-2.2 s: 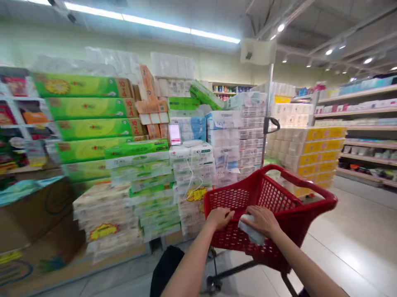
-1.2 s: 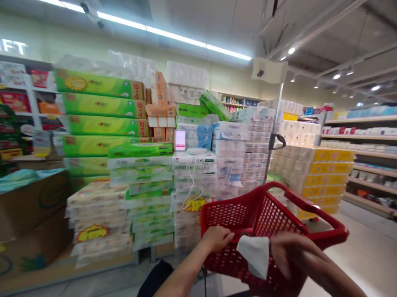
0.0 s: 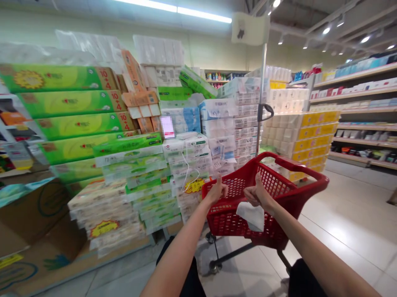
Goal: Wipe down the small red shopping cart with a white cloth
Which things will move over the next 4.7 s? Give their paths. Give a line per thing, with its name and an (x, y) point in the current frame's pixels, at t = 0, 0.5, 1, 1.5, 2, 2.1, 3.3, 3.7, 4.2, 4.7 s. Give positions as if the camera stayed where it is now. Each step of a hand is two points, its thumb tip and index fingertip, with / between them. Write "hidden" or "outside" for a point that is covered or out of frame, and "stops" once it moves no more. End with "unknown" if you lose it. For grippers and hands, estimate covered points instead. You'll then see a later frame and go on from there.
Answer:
small red shopping cart: (261, 202) (261, 202) (261, 202) (265, 200) (262, 200) (263, 199) (264, 196) stops
white cloth: (251, 215) (251, 215) (277, 209) (238, 212) (275, 204) (262, 210) (260, 205) (245, 208) (277, 197) (245, 203)
right hand: (261, 177)/(255, 198) (250, 183)/(245, 194) (273, 201)/(266, 195) (240, 219)/(235, 203) (275, 206)/(270, 193) (262, 209)/(257, 196) (261, 201)/(258, 195) (244, 204)/(241, 196) (278, 198)/(269, 189) (248, 208)/(237, 198)

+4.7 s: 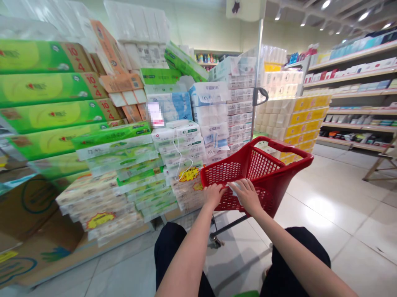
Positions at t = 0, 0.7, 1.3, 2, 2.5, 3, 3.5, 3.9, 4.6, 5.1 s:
white cloth: (236, 187) (238, 189) (261, 183) (243, 189) (228, 193) (249, 189) (233, 195) (240, 194) (232, 198) (221, 202)
left hand: (226, 189)/(222, 190) (225, 189)/(222, 191) (225, 189)/(221, 191) (225, 189)/(221, 191) (222, 190)/(221, 190) (225, 190)/(222, 190) (228, 190)/(229, 181) (244, 191)/(250, 181) (241, 197)/(238, 186) (219, 199)/(223, 193)
right hand: (239, 192)/(229, 183) (235, 196)/(233, 184) (261, 187)/(259, 175) (248, 192)/(246, 178) (229, 202)/(228, 186) (251, 189)/(251, 176) (247, 184)/(242, 175) (255, 189)/(249, 179) (259, 194)/(254, 181) (257, 188)/(254, 177)

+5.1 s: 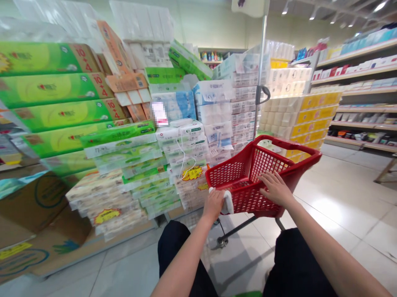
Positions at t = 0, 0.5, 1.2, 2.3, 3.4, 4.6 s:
small red shopping cart: (259, 177) (262, 174) (266, 176) (266, 177) stops
white cloth: (225, 201) (239, 208) (244, 211) (224, 191) (226, 195) (254, 213)
left hand: (223, 199)/(226, 192) (237, 206)/(242, 197) (249, 211)/(250, 204) (225, 196)/(230, 190) (229, 199)/(232, 193) (274, 220)/(266, 212)
right hand: (262, 188)/(258, 177) (251, 195)/(250, 195) (261, 194)/(260, 197) (262, 194)/(263, 199) (264, 195)/(264, 201) (276, 195)/(277, 184)

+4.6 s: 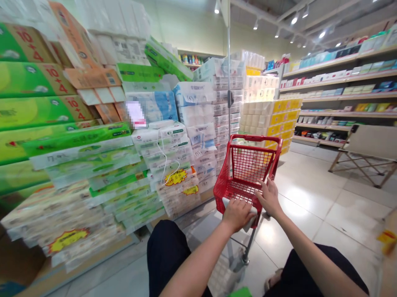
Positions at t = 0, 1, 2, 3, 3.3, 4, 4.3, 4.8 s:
small red shopping cart: (248, 177) (248, 176) (248, 180) (251, 182) stops
white cloth: (239, 211) (219, 195) (225, 200) (241, 215) (233, 206) (237, 204) (232, 192) (234, 197)
left hand: (256, 215)/(249, 208) (234, 205)/(231, 201) (233, 204)/(231, 200) (259, 225)/(259, 213) (229, 214)/(240, 207) (239, 215)/(245, 208) (232, 200)/(238, 192) (236, 203)/(241, 193)
right hand: (257, 191)/(258, 181) (256, 195)/(255, 182) (245, 207)/(243, 205) (265, 220)/(261, 217) (268, 221)/(264, 220) (275, 221)/(272, 221) stops

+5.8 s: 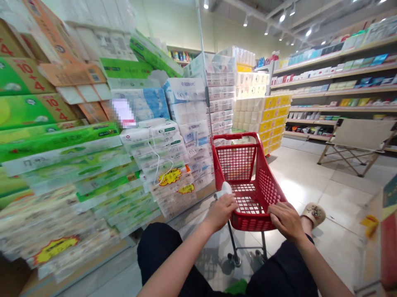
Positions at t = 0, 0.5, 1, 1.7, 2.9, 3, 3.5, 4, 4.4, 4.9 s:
white cloth: (225, 192) (237, 196) (233, 192) (222, 181) (237, 196) (225, 182) (245, 204) (218, 173) (249, 210) (214, 171)
left hand: (234, 208)/(240, 206) (240, 209)/(246, 203) (248, 209)/(252, 205) (228, 196)/(236, 184) (234, 208)/(245, 194) (224, 196)/(233, 182) (249, 229)/(259, 207) (218, 192)/(226, 175) (250, 229)/(264, 213) (216, 186)/(223, 173)
right hand: (272, 214)/(271, 217) (284, 213)/(281, 215) (288, 207)/(284, 209) (266, 215)/(272, 218) (270, 222)/(276, 223) (271, 222)/(276, 223) (268, 221)/(275, 223) (267, 220)/(273, 221) stops

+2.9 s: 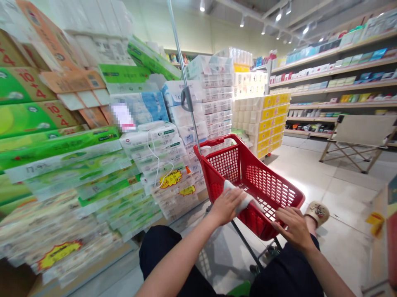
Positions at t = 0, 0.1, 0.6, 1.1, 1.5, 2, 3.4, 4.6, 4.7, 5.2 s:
white cloth: (238, 196) (224, 183) (245, 205) (217, 174) (250, 211) (214, 172) (245, 208) (234, 197) (236, 198) (242, 201)
left hand: (235, 209)/(245, 194) (224, 197)/(233, 182) (250, 230)/(260, 207) (218, 193)/(226, 176) (251, 229)/(265, 213) (216, 187)/(223, 173) (247, 230)/(251, 220) (244, 207)/(249, 201) (246, 206)/(251, 201) (247, 207)/(255, 202)
right hand: (271, 222)/(278, 223) (272, 222)/(278, 222) (269, 221)/(276, 223) (268, 220)/(274, 220) (268, 221)/(274, 222) (265, 222)/(273, 223) (259, 221)/(264, 220) (263, 228)/(269, 223) (267, 227)/(273, 223) (274, 225)/(277, 227)

